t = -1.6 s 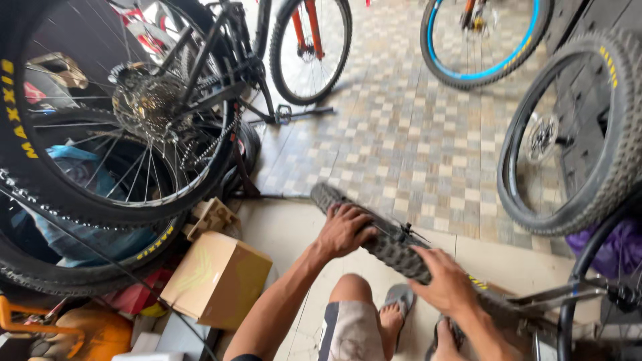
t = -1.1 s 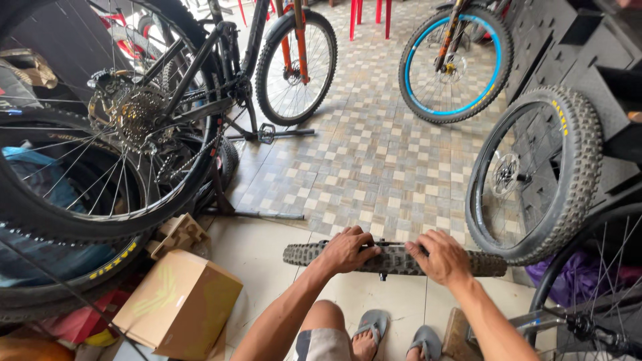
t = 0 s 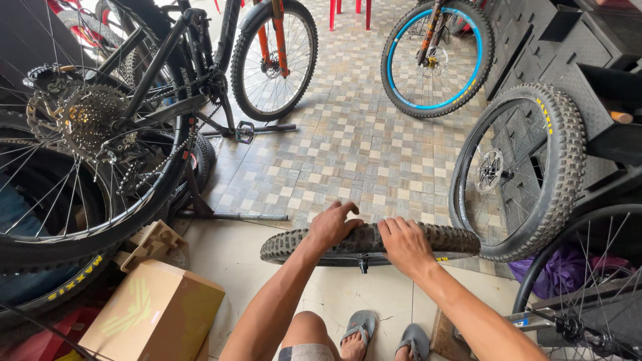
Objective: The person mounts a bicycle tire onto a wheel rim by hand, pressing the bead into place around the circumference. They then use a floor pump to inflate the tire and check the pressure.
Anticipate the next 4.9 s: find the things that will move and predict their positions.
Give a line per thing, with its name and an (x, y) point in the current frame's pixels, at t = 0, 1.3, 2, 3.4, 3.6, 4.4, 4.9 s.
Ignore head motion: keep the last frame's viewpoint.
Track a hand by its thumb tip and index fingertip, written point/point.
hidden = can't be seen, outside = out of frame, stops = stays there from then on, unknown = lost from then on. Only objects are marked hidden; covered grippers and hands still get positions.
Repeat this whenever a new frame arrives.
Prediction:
bicycle wheel with knobby black tire: (367, 246) (367, 209) (370, 203) (371, 215) (359, 216) (341, 242) (336, 233)
left hand: (360, 222)/(355, 214) (367, 186)/(368, 178) (375, 180)/(378, 172) (357, 204)/(356, 188) (327, 214)/(322, 199) (363, 222)/(342, 230) (354, 210)/(338, 203)
right hand: (386, 250)/(382, 223) (387, 188)/(381, 176) (391, 187)/(389, 172) (393, 219)/(389, 185) (405, 225)/(404, 195) (361, 209)/(379, 229) (364, 243)/(367, 212)

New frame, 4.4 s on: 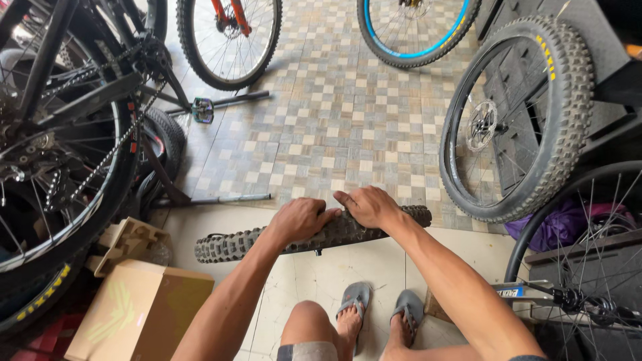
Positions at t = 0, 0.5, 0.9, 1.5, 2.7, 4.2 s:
bicycle wheel with knobby black tire: (316, 234) (310, 224) (306, 207) (307, 194) (308, 189) (295, 195)
left hand: (338, 210)/(316, 219) (327, 196)/(311, 187) (312, 199)/(308, 179) (309, 172)/(310, 157) (313, 173)/(316, 161) (275, 186)/(273, 173)
right hand: (335, 195)/(359, 212) (342, 231)/(343, 197) (336, 202)/(334, 174) (333, 178)/(331, 155) (338, 180)/(338, 159) (334, 187)/(342, 171)

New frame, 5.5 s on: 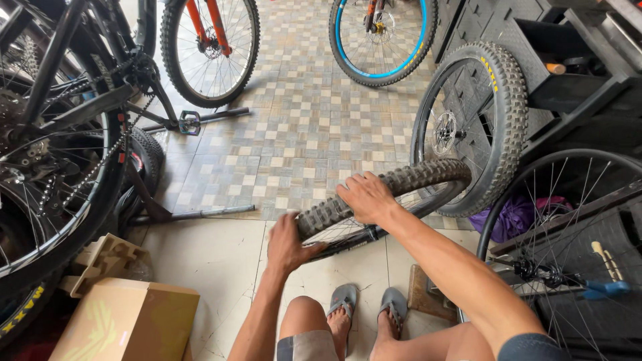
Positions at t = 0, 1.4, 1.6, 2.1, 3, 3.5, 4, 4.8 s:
bicycle wheel with knobby black tire: (373, 211) (367, 203) (361, 216) (334, 220) (334, 204) (310, 228) (299, 206) (300, 226)
left hand: (325, 246)/(299, 214) (348, 195)/(339, 183) (333, 217)/(325, 200) (327, 222)/(312, 192) (316, 192)/(311, 173) (284, 240)/(269, 202) (299, 191)/(291, 172) (292, 224)/(281, 198)
right hand: (358, 202)/(345, 194) (369, 189)/(357, 169) (358, 213)/(345, 184) (339, 208)/(335, 188) (334, 185)/(327, 173) (337, 218)/(331, 184) (320, 185)/(319, 165) (324, 216)/(313, 184)

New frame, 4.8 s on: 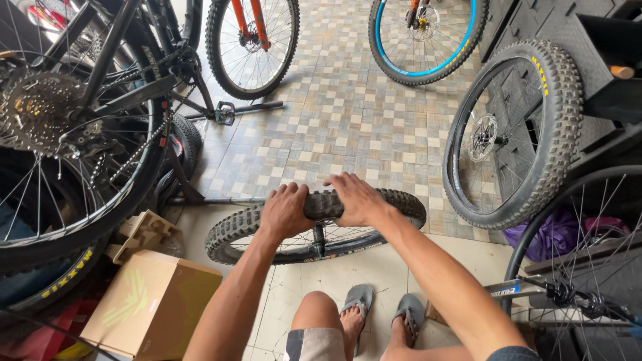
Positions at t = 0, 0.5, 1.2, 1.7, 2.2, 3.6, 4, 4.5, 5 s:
bicycle wheel with knobby black tire: (318, 227) (289, 227) (283, 222) (292, 225) (353, 217) (345, 216) (333, 221) (328, 210) (328, 197)
left hand: (310, 224)/(301, 197) (305, 217)/(298, 190) (294, 209)/(287, 192) (286, 217)/(278, 195) (300, 232)/(285, 209) (333, 204)/(325, 187) (308, 233)/(296, 196) (328, 195)/(323, 174) (329, 177)/(325, 164)
right hand: (343, 219)/(333, 186) (324, 212)/(323, 187) (306, 211)/(307, 186) (368, 218)/(365, 191) (368, 209)/(359, 178) (357, 198)/(344, 178) (357, 215)/(351, 181) (347, 189)/(345, 171) (347, 177)/(347, 164)

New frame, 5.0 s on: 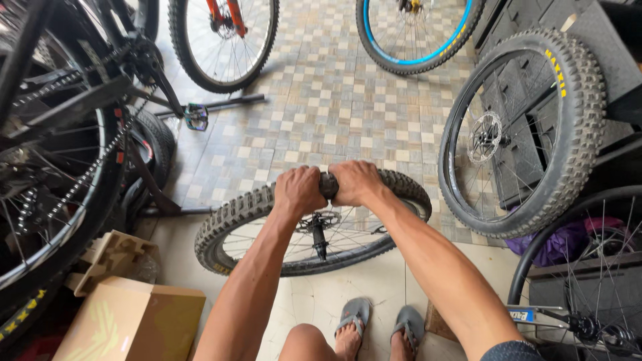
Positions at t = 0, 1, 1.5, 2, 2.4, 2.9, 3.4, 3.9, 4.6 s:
bicycle wheel with knobby black tire: (316, 224) (259, 275) (263, 261) (312, 269) (367, 274) (362, 320) (354, 329) (349, 311) (353, 304)
small black tire lever: hidden hidden hidden hidden hidden hidden (370, 317) outside outside
left hand: (317, 199)/(312, 183) (273, 253)/(267, 228) (275, 239)/(272, 216) (303, 242)/(330, 216) (342, 307)/(314, 267) (332, 322)/(307, 298) (318, 343)/(289, 318) (305, 333)/(292, 307) (311, 348)/(302, 314)
right hand: (339, 199)/(337, 183) (284, 259)/(283, 225) (287, 242)/(286, 210) outside/(409, 315) (353, 319)/(390, 288) (387, 264)/(383, 239) (356, 318)/(359, 298) outside/(316, 346) outside/(304, 357)

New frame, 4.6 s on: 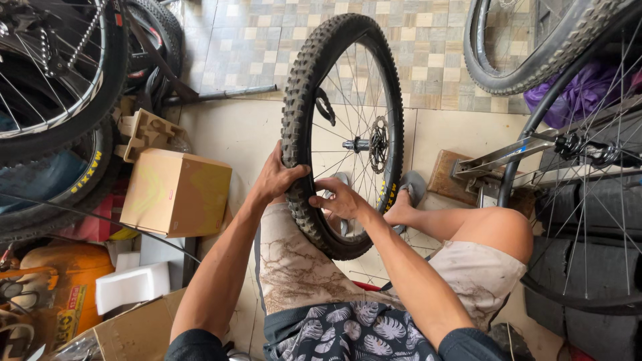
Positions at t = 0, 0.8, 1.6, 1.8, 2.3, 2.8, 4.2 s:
bicycle wheel with knobby black tire: (344, 138) (344, 134) (344, 141) (344, 146) (347, 148) stops
left hand: (305, 168)/(298, 147) (309, 164)/(307, 138) (310, 171)/(296, 144) (311, 171)/(286, 148) (309, 172)/(282, 148) (314, 169)/(275, 132) (317, 129)/(290, 113)
right hand: (310, 203)/(306, 189) (309, 198)/(307, 188) (309, 205)/(309, 195) (308, 208)/(306, 198) (309, 209)/(308, 192) (316, 143)/(323, 136) (313, 150)/(310, 140)

